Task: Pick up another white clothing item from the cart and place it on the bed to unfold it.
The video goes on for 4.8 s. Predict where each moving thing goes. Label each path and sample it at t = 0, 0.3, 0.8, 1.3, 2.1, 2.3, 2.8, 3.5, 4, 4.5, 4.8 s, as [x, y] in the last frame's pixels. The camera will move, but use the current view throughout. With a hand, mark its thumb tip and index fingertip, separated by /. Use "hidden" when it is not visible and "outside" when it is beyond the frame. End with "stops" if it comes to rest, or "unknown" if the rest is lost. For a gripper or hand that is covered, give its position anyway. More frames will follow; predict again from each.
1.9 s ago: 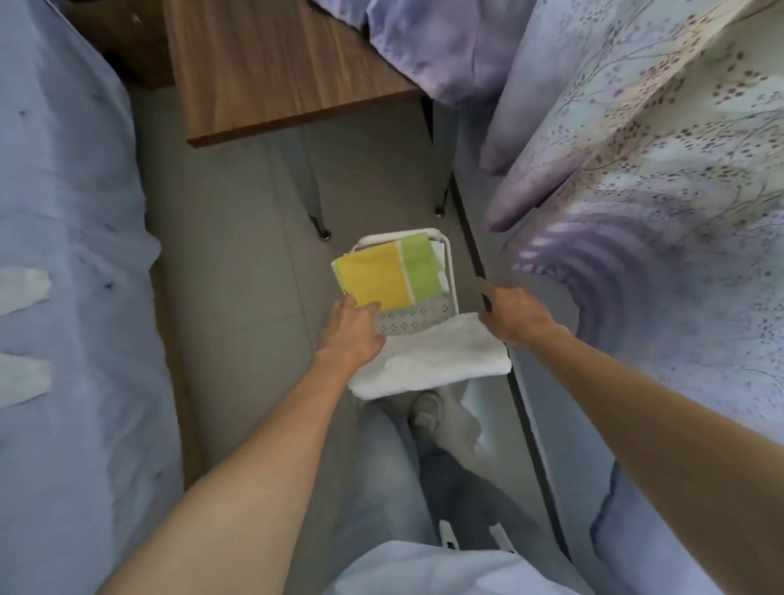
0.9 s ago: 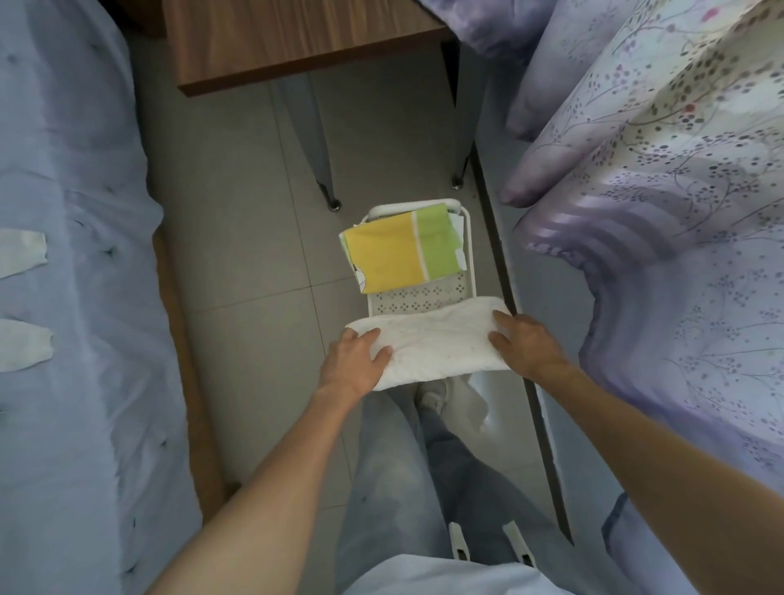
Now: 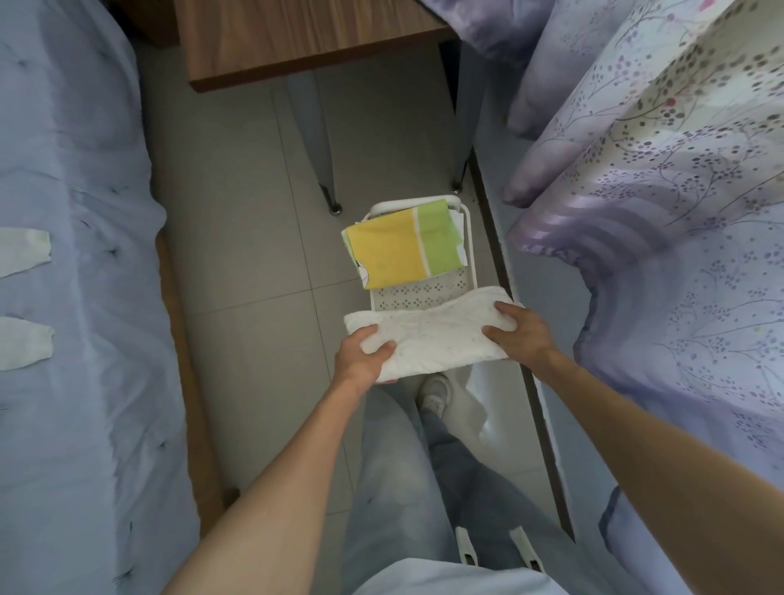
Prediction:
white baby shirt: [432, 337] [432, 331] [434, 284] [250, 88] outside outside outside outside outside outside outside
left hand: [393, 337]/[376, 324] [392, 327]/[374, 311] [379, 271]/[360, 247] [170, 101]/[129, 39] outside outside outside outside outside outside outside
right hand: [485, 327]/[496, 304] [486, 323]/[499, 295] [504, 273]/[521, 231] [411, 39]/outside outside outside outside outside outside outside outside

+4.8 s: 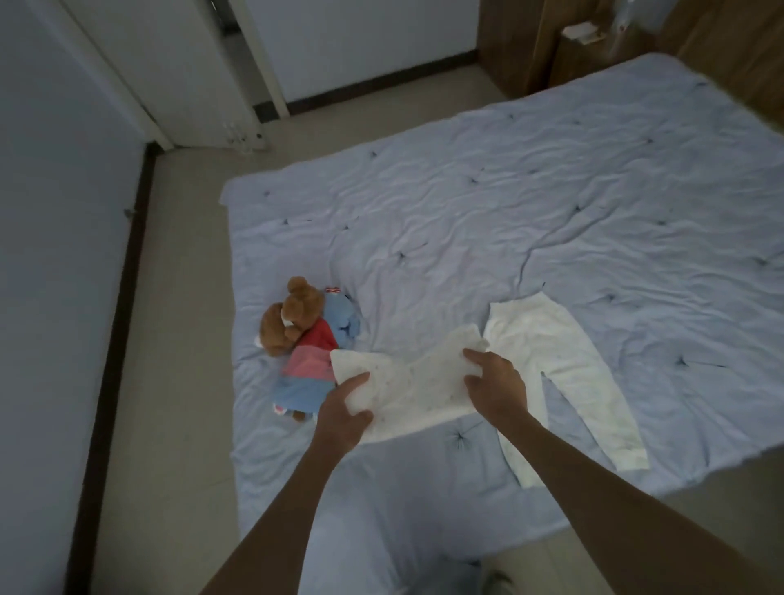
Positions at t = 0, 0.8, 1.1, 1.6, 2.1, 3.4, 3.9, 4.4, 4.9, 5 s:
white baby shirt: [412, 390] [413, 430] stops
left hand: [367, 419]/[368, 379] [380, 459]/[374, 429] [383, 462]/[375, 431] [385, 461]/[377, 429] [384, 458]/[375, 431] [379, 430]/[367, 403] [366, 433]/[350, 417] [368, 435]/[356, 414] [372, 449]/[361, 425] [375, 457]/[364, 433]
right hand: [470, 379]/[464, 351] [464, 436]/[455, 407] [464, 442]/[455, 410] [459, 441]/[455, 411] [459, 441]/[453, 412] [452, 404]/[451, 380] [448, 410]/[452, 383] [449, 413]/[448, 386] [459, 425]/[457, 399] [461, 431]/[459, 404]

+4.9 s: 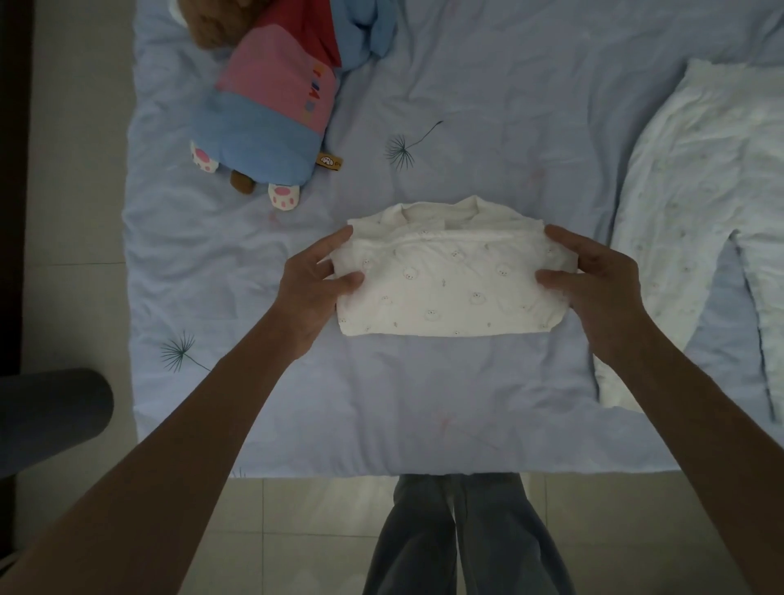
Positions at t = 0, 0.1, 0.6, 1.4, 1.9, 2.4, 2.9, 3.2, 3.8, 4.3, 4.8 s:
white baby shirt: [450, 270] [451, 273] [450, 296] [445, 310] [446, 322] stops
left hand: [363, 278]/[353, 232] [365, 292]/[356, 246] [370, 353]/[373, 303] [369, 410]/[384, 357] [385, 449]/[389, 391] [403, 410]/[368, 341] [398, 385]/[351, 317] [385, 349]/[338, 281] [404, 284]/[402, 217] [433, 270]/[467, 223] [432, 270]/[468, 233]
right hand: [536, 280]/[549, 233] [538, 292]/[553, 244] [537, 357]/[543, 314] [538, 419]/[536, 372] [538, 447]/[527, 414] [513, 422]/[507, 366] [479, 377]/[499, 307] [468, 351]/[487, 282] [458, 302]/[488, 244] [443, 304]/[499, 280] [433, 300]/[483, 284]

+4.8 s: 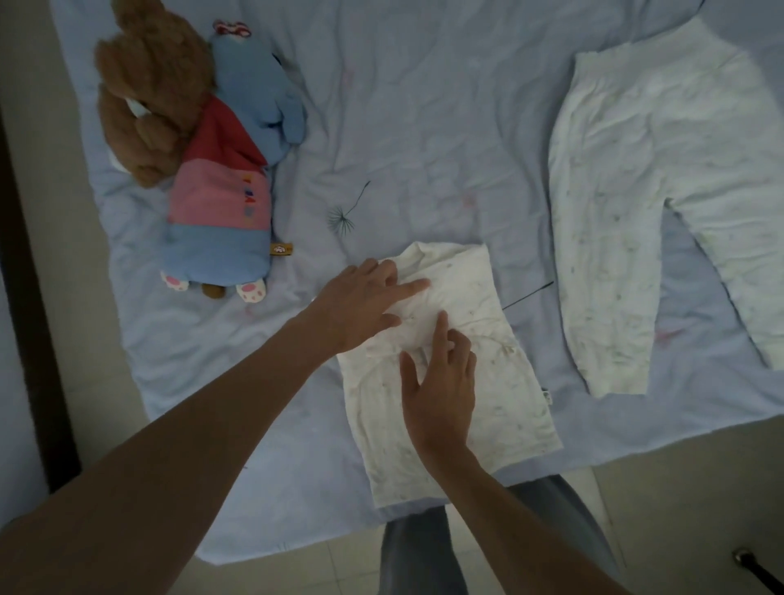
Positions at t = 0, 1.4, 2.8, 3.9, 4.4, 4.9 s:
white baby shirt: [431, 366] [438, 369] [439, 379] [436, 372] [435, 363] [435, 363]
left hand: [400, 317]/[422, 274] [396, 320]/[437, 282] [523, 281]/[584, 240] [583, 222]/[572, 165] [478, 267]/[428, 214] [409, 378]/[332, 328]
right hand: [407, 346]/[449, 317] [398, 337]/[445, 315] [571, 291]/[619, 278] [635, 231]/[684, 194] [534, 254]/[554, 200] [480, 291]/[472, 218]

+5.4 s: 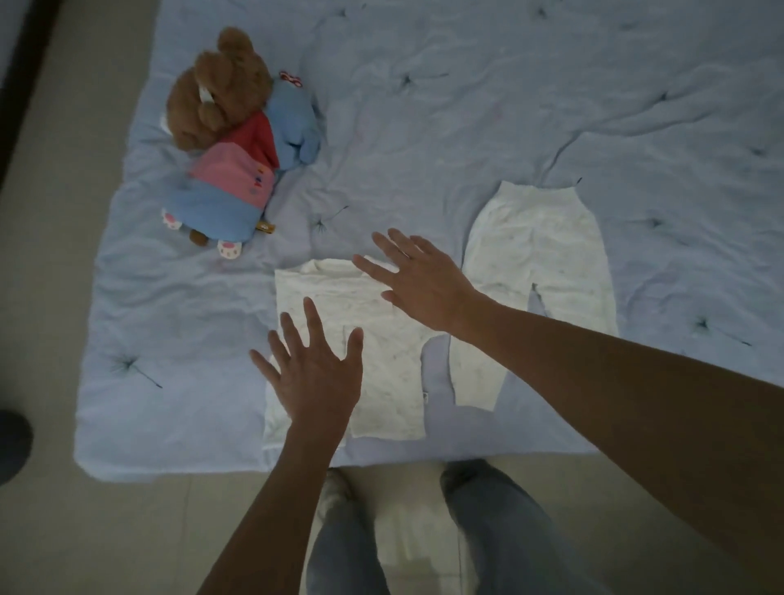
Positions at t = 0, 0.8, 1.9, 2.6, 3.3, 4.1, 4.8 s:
white baby shirt: [353, 348] [353, 348] [358, 341] [356, 342] [349, 338] [342, 335] [333, 326]
left hand: [356, 330]/[306, 302] [370, 325]/[323, 317] [369, 308]/[323, 308] [343, 307]/[296, 308] [297, 307]/[247, 307] [263, 314]/[220, 313] [231, 313]/[183, 312]
right hand: [384, 291]/[359, 249] [378, 286]/[343, 269] [375, 296]/[331, 283] [356, 294]/[311, 279] [304, 295]/[260, 277] [239, 301]/[206, 281] [191, 295]/[167, 275]

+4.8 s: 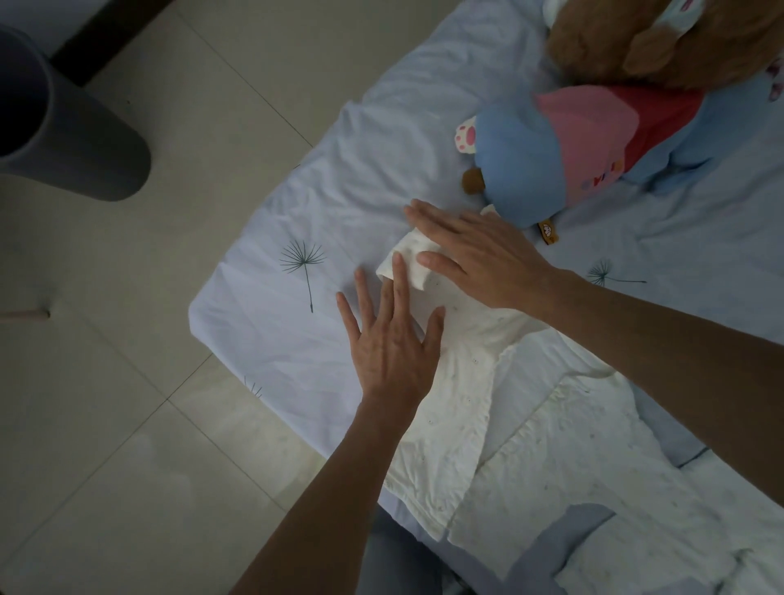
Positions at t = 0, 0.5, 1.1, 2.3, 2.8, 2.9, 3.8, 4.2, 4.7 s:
white baby shirt: [521, 407] [515, 408] [515, 458] [515, 458] [515, 458] [515, 458] [512, 440] stops
left hand: [438, 304]/[394, 258] [397, 254]/[347, 206] [476, 317]/[445, 257] [511, 499]/[498, 435] [488, 475]/[448, 430] [481, 470]/[438, 428] [440, 458]/[389, 425] [417, 451]/[354, 430] [407, 425]/[338, 386]
right hand: [423, 254]/[412, 204] [413, 233]/[413, 178] [537, 296]/[596, 242] [538, 485]/[570, 437] [522, 445]/[515, 399] [523, 426]/[510, 382] [509, 341]/[498, 306] [508, 320]/[512, 316] [512, 302]/[516, 288]

